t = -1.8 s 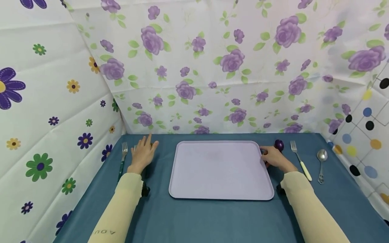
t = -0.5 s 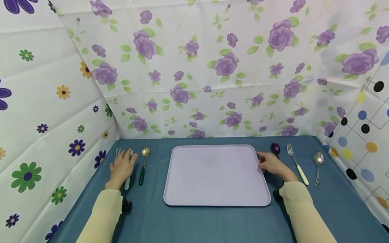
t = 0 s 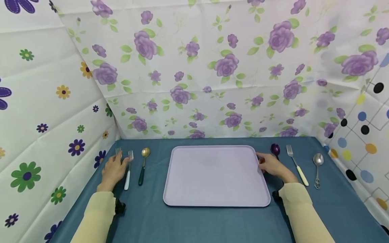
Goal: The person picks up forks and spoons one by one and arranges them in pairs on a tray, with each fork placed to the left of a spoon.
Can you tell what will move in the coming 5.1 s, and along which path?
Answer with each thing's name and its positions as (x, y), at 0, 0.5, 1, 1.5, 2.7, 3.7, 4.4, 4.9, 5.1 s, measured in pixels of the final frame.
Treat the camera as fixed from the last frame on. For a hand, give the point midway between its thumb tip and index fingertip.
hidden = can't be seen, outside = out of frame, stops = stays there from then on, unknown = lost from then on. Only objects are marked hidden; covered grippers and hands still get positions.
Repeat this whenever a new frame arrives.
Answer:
green-handled fork: (115, 170) (115, 170) (116, 169) (116, 170) (116, 167) (134, 161) (139, 159) (144, 158) (145, 158)
left hand: (124, 154) (119, 159) (116, 164) (117, 164) (118, 163) (136, 152) (142, 150) (146, 149) (147, 149)

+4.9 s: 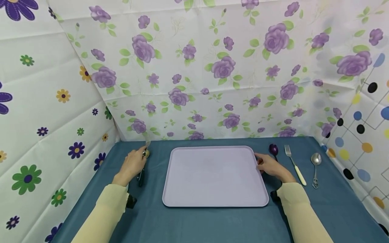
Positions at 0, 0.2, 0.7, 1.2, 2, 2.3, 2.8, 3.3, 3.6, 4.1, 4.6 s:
green-handled fork: (143, 159) (144, 159) (147, 160) (153, 161) (161, 162) (163, 162) (166, 164) (170, 167) (174, 167) (174, 173) (175, 174)
left hand: (146, 151) (146, 151) (149, 150) (156, 152) (163, 154) (166, 155) (169, 157) (173, 159) (175, 161) (176, 164) (178, 165)

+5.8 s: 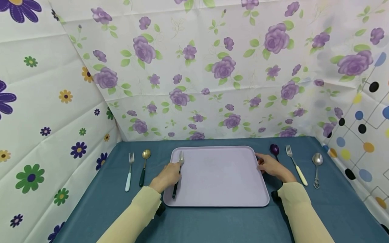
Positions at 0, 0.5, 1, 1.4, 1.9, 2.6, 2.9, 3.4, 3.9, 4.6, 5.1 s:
left hand: (180, 167) (180, 168) (180, 169) (180, 169) (180, 170) (178, 166) (177, 164) (171, 163) (165, 161) (156, 161) (150, 160)

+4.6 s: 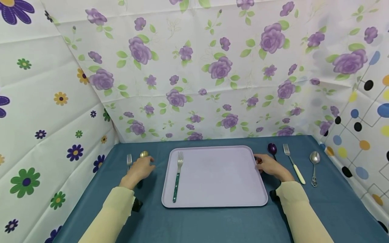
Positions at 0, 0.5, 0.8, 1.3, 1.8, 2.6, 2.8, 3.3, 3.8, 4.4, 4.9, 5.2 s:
left hand: (154, 163) (148, 161) (145, 161) (142, 162) (143, 164) (142, 165) (142, 164) (142, 163) (141, 165) (142, 162) (145, 161) (149, 161)

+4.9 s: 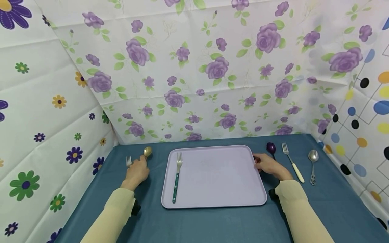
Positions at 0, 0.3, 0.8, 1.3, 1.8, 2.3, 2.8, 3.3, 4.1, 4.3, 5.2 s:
gold spoon with green handle: (142, 167) (146, 166) (152, 165) (157, 164) (162, 165) (167, 165) (170, 167) (172, 168) (177, 171) (178, 172) (183, 177)
left hand: (145, 162) (148, 162) (155, 160) (158, 159) (164, 159) (168, 160) (171, 162) (173, 163) (177, 167) (178, 169) (183, 174)

